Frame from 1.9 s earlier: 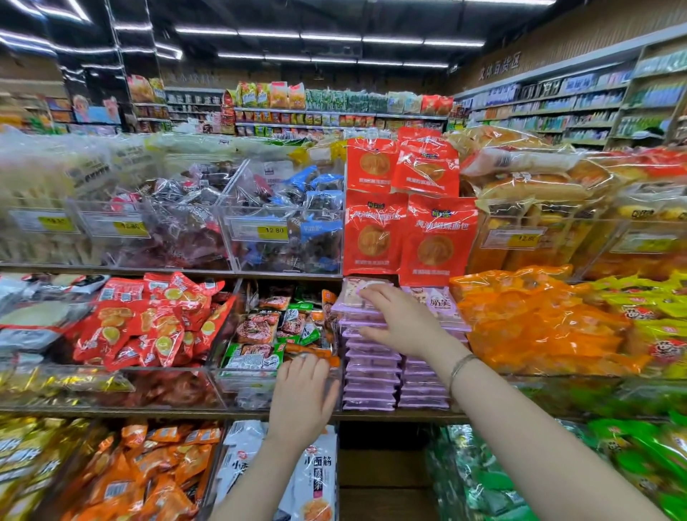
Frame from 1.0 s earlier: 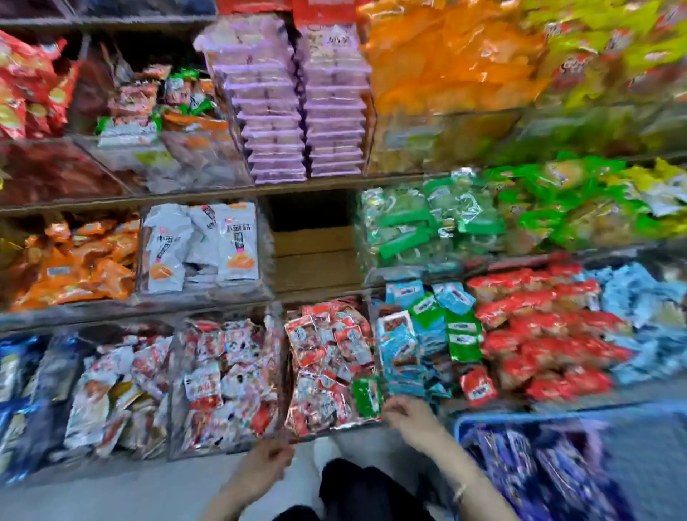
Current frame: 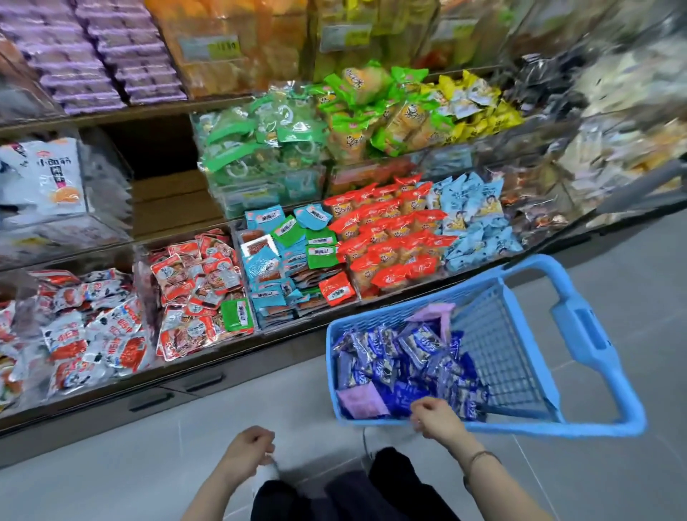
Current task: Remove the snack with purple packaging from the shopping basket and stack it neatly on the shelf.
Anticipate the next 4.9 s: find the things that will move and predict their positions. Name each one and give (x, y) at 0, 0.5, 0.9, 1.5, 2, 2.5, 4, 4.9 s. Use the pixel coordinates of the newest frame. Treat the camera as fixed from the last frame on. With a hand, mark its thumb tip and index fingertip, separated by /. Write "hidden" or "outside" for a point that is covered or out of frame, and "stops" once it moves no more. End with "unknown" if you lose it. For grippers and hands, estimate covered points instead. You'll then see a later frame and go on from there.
purple snack packet: (362, 401) (362, 401) (346, 400) (375, 359) (415, 360) hidden hidden hidden
purple snack packet: (429, 313) (429, 313) (427, 313) (426, 323) (430, 359) (390, 359) (266, 364) outside
purple snack packet: (445, 328) (445, 328) (445, 328) (445, 328) (445, 328) (448, 316) (297, 335) (110, 159)
left hand: (269, 438)/(273, 443) (373, 389)/(373, 391) (374, 394)/(365, 404) (383, 379)/(369, 354) (430, 368)/(417, 355) (395, 364)/(385, 357) (284, 366)/(281, 349) outside/(6, 220)
right hand: (417, 411)/(413, 418) (457, 349)/(453, 351) (432, 305)/(436, 322) (439, 319)/(446, 317) (443, 361)/(431, 339) (437, 323)/(447, 329) (300, 352)/(296, 356) (129, 153)/(144, 149)

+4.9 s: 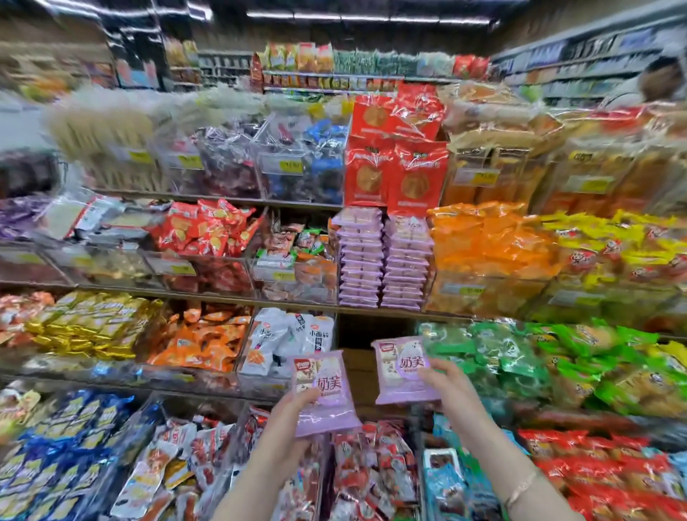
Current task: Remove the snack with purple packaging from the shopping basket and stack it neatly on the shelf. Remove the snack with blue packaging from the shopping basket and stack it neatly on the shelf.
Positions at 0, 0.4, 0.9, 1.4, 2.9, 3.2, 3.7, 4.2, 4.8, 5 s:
purple snack packet: (323, 392) (323, 280) (333, 256) (351, 244) (375, 208) (374, 203) (376, 204) (375, 202) hidden hidden
purple snack packet: (404, 370) (408, 217) (404, 222) (400, 209) (397, 200) (396, 201) (398, 201) (400, 197) hidden hidden
left hand: (324, 394)/(323, 396) (321, 278)/(324, 282) (332, 251)/(336, 251) (352, 233)/(350, 243) (363, 201)/(364, 198) (381, 198)/(372, 197) (375, 242)/(378, 200) (381, 213)/(375, 193) (346, 507)/(348, 513) outside
right hand: (418, 369)/(421, 364) (420, 214)/(427, 206) (431, 219)/(429, 208) (355, 237)/(365, 230) (396, 219)/(402, 194) (393, 240)/(398, 193) (399, 246)/(399, 194) (395, 218)/(400, 184) (433, 491)/(427, 490) outside

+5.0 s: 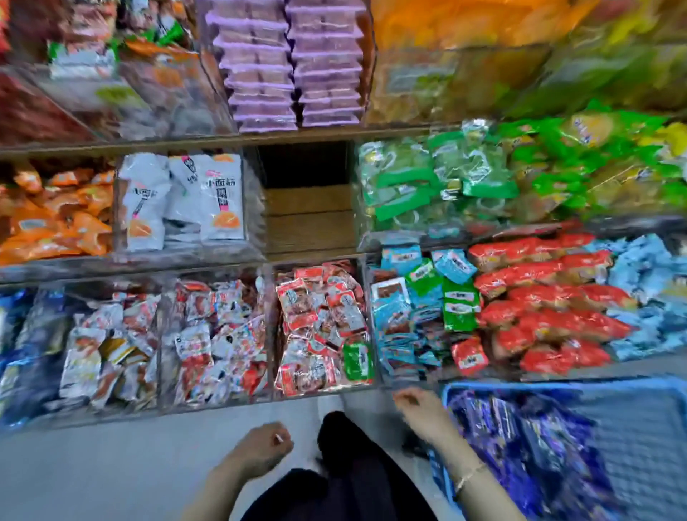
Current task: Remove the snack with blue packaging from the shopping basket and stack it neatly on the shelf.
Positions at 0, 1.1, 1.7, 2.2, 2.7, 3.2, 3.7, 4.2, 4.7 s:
blue snack packet: hidden (558, 435) (558, 435) (558, 435) (558, 435) (558, 435) (558, 435) (551, 427) (557, 491)
blue snack packet: hidden hidden (577, 494) (605, 495) (609, 514) outside (551, 506) (515, 513) hidden
left hand: (292, 443)/(287, 448) outside outside/(482, 498) (532, 507)/(508, 482) outside/(570, 475) (637, 502)/(578, 452) (556, 502)/(541, 484) (507, 512)/(512, 500) (548, 478)/(531, 466)
right hand: (398, 402)/(392, 408) outside (613, 518)/(588, 470) (607, 488)/(606, 474) (624, 513)/(635, 447) outside/(614, 497) (572, 467)/(565, 474) (554, 440)/(540, 435) (562, 489)/(559, 469)

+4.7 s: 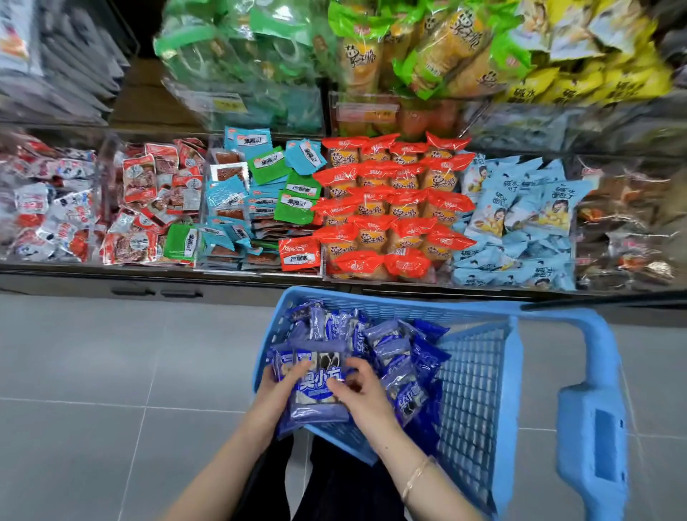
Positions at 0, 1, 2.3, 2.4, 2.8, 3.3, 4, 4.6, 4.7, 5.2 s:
blue snack packet: (407, 395) (397, 386) (135, 291) (128, 270) (116, 173) (114, 90) (129, 53) (107, 44) stops
blue snack packet: (318, 379) (274, 387) outside outside outside outside outside outside outside (112, 108)
left hand: (308, 364)/(309, 357) (275, 378)/(274, 374) outside outside outside/(5, 183) outside outside outside outside/(4, 152) outside/(13, 150)
right hand: (327, 380)/(337, 364) (403, 399)/(416, 394) (171, 305)/(194, 291) (164, 291)/(186, 273) (159, 169)/(155, 173) (135, 93)/(163, 97) (150, 98)/(163, 78) (8, 114)/(14, 117) outside (125, 117)/(138, 123)

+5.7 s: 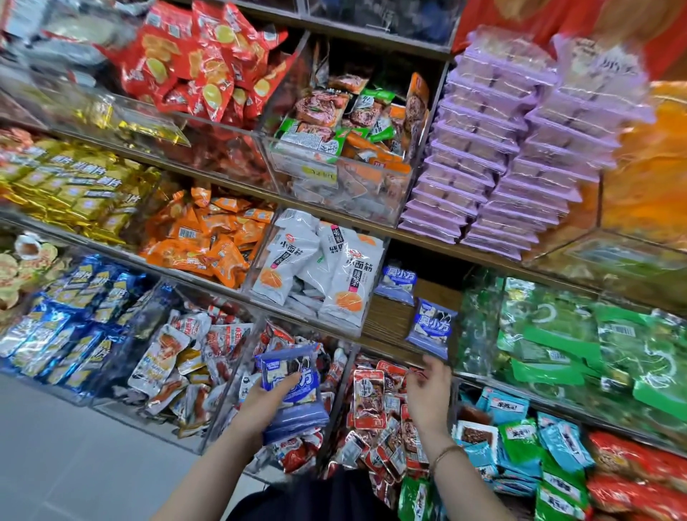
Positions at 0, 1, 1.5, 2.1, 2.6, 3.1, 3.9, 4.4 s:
blue snack packet: (432, 328) (441, 297) stops
blue snack packet: (291, 384) (305, 385) (377, 387) (387, 323) stops
blue snack packet: (296, 422) (309, 422) (292, 396) (277, 401) (334, 392) (425, 369) (432, 336) (428, 342)
left hand: (300, 371)/(294, 381) (274, 361)/(308, 378) (277, 381)/(287, 389) (263, 389)/(275, 395) (326, 379)/(333, 380) (329, 382)/(320, 331) (328, 376)/(315, 312) (325, 393)/(311, 348)
right hand: (410, 370)/(422, 357) (336, 386)/(334, 381) (392, 391)/(388, 392) (400, 334)/(403, 329) (338, 401)/(336, 393) (430, 379)/(426, 379) (409, 369)/(422, 341) (423, 388)/(427, 369)

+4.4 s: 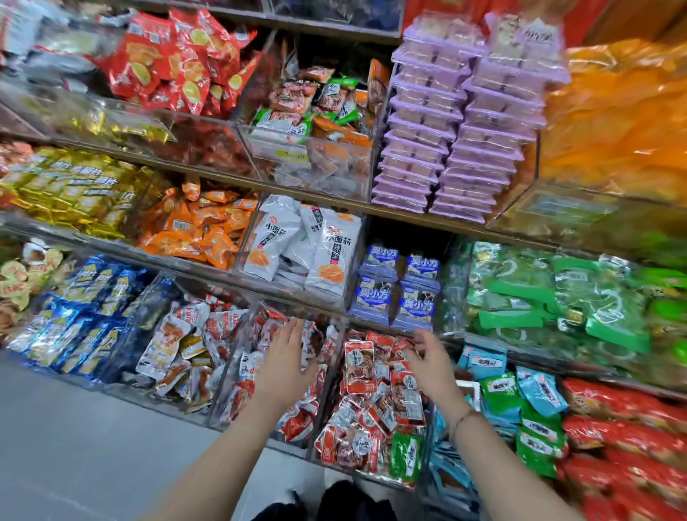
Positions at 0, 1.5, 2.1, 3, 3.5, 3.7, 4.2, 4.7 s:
left hand: (315, 357)/(300, 319) outside outside outside outside outside outside outside
right hand: (405, 348)/(409, 332) outside outside outside outside outside outside outside

